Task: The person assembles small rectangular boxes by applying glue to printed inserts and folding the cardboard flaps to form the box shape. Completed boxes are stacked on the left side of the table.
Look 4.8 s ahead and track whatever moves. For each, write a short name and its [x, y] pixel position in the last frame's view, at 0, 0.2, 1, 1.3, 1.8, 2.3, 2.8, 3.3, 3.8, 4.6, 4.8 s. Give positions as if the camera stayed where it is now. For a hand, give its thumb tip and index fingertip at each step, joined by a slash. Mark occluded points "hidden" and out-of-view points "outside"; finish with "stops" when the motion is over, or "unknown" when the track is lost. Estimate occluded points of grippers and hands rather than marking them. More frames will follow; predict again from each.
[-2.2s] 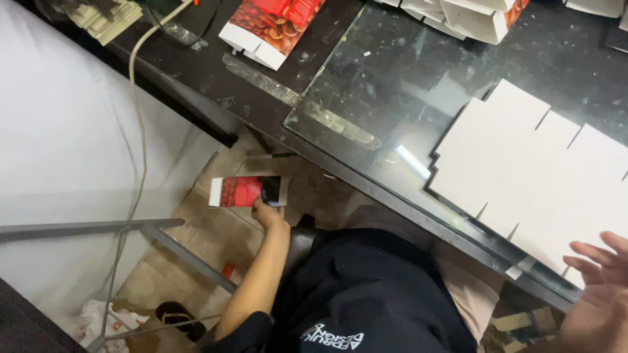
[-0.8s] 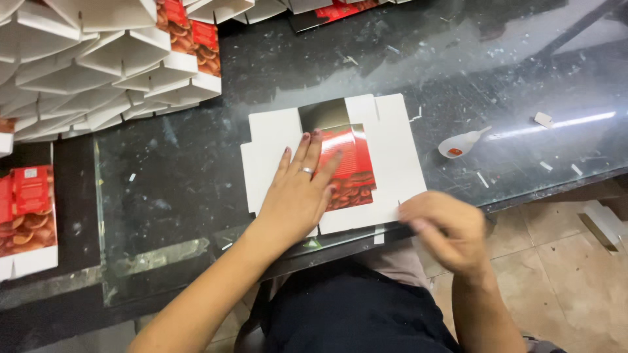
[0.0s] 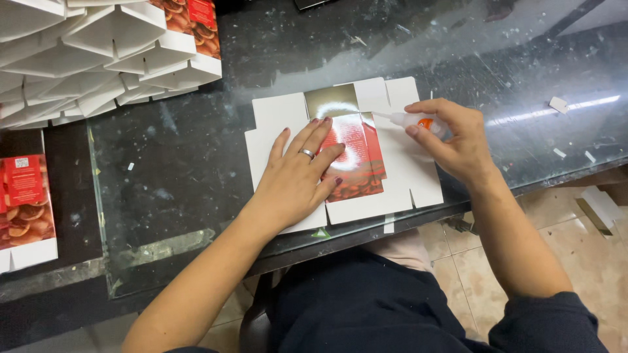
white glue bottle with orange label: [420, 124] [417, 120] [409, 119] [409, 119] [412, 134] [425, 188] [477, 124] [473, 128] stops
right hand: [409, 128]/[410, 110] [406, 122]/[406, 109] [398, 116]/[398, 107] [397, 116]/[398, 108] [400, 132]/[399, 121] [415, 189]/[410, 177] [466, 131]/[476, 111] [434, 191]/[437, 161] [377, 150]/[369, 111] [367, 161]/[368, 115] [367, 160]/[369, 115]

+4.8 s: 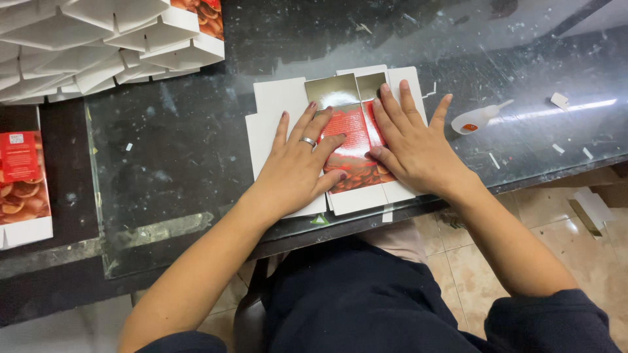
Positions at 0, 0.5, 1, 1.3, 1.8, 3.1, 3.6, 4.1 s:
red and black printed cardboard box: [359, 143] [358, 141] [359, 139] [359, 141] [349, 136] [436, 169] [384, 152] [383, 156]
left hand: [347, 172]/[342, 137] [338, 160]/[329, 113] [337, 159]/[328, 112] [338, 160]/[328, 112] [323, 150]/[305, 92] [422, 224]/[421, 141] [379, 182]/[330, 112] [381, 190]/[325, 124]
right hand: [370, 148]/[374, 103] [377, 144]/[376, 101] [378, 174]/[375, 110] [378, 158]/[377, 107] [389, 142]/[395, 110] [385, 204]/[475, 135] [429, 149]/[457, 92] [431, 153]/[435, 104]

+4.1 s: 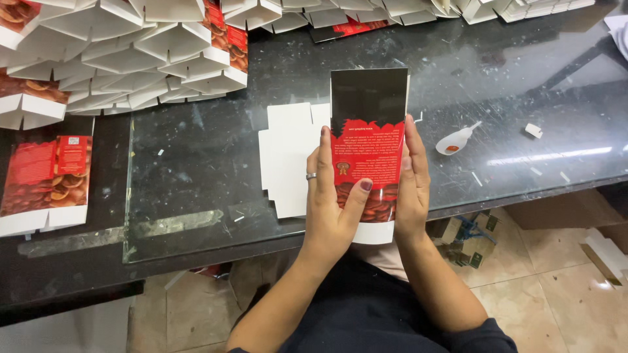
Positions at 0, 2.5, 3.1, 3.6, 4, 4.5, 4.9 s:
white glue bottle with orange label: [455, 141] [455, 141] [455, 141] [455, 141] [421, 140] [402, 128] [397, 129]
red and black printed cardboard box: [368, 157] [95, 181] stops
red and black printed cardboard box: [299, 159] [299, 159] [326, 125] [351, 137] [345, 128] [338, 120] [334, 119]
right hand: [409, 158]/[411, 120] [396, 226]/[379, 202] [341, 207]/[328, 171] [446, 157]/[498, 124] [424, 144]/[436, 113] [391, 128]/[393, 118] [388, 127]/[391, 119]

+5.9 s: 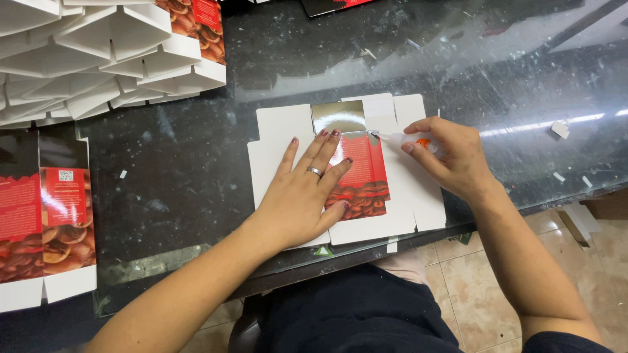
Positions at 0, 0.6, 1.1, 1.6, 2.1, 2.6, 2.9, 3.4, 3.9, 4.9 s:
white glue bottle with orange label: [417, 142] [422, 181] [435, 221] [493, 150] stops
red and black printed cardboard box: [364, 168] [365, 168] [366, 169] [377, 170] [368, 170] [363, 171] [362, 169] [363, 171] [369, 175] [365, 176]
left hand: [344, 203]/[348, 163] [346, 203]/[348, 162] [346, 203]/[349, 162] [355, 211]/[350, 165] [357, 213]/[353, 166] [355, 213]/[351, 164] [355, 214]/[351, 164] [356, 214]/[351, 164] [357, 211]/[355, 155] [356, 213]/[352, 146]
right hand: [406, 140]/[409, 131] [414, 181]/[415, 169] [427, 222]/[425, 209] [491, 163]/[523, 136] [426, 224]/[414, 191] [383, 175]/[386, 126] [380, 176]/[384, 127] [372, 181]/[384, 129] [398, 172]/[391, 127] [389, 202]/[387, 146]

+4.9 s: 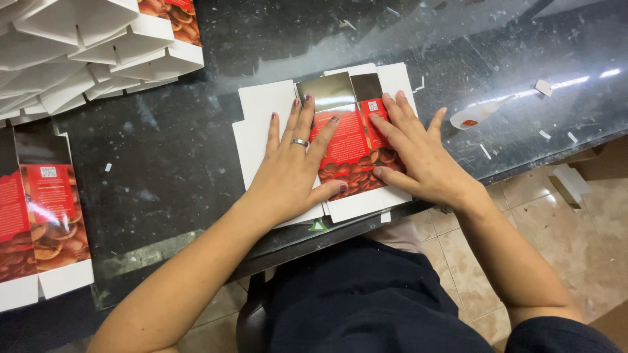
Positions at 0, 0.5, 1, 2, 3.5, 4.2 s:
red and black printed cardboard box: [352, 146] [353, 146] [355, 146] [397, 155] [367, 158] [63, 173]
left hand: [347, 186]/[337, 117] [346, 186]/[337, 118] [346, 186]/[337, 118] [393, 180]/[331, 113] [361, 207]/[337, 151] [29, 208]/[1, 178]
right hand: [378, 172]/[372, 116] [380, 169]/[373, 118] [366, 87]/[373, 66] [449, 191]/[446, 115] [411, 151]/[407, 107] [406, 167]/[402, 122]

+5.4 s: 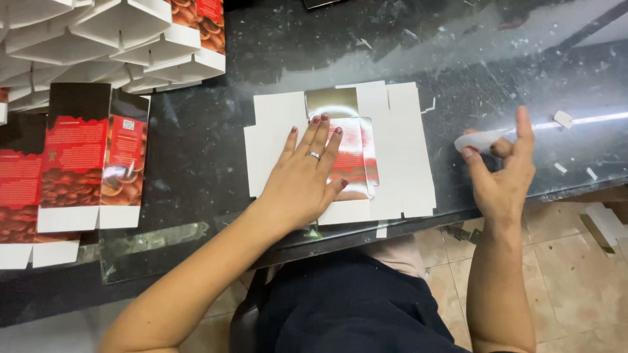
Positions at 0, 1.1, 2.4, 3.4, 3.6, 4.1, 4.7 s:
white glue bottle with orange label: [481, 141] [404, 132] [462, 155] [477, 147] stops
red and black printed cardboard box: [358, 154] [351, 155] [353, 156] [356, 165] [357, 164] [350, 165] [349, 168]
left hand: [344, 179]/[339, 133] [336, 181]/[337, 148] [337, 182]/[337, 150] [350, 201]/[343, 162] [349, 200]/[343, 162] [349, 200]/[345, 161] [350, 200]/[344, 157]
right hand: [466, 152]/[525, 112] [394, 128]/[393, 119] [453, 169]/[459, 146] [392, 200]/[386, 173] [399, 149]/[392, 128] [387, 160]/[379, 118] [371, 169]/[374, 120]

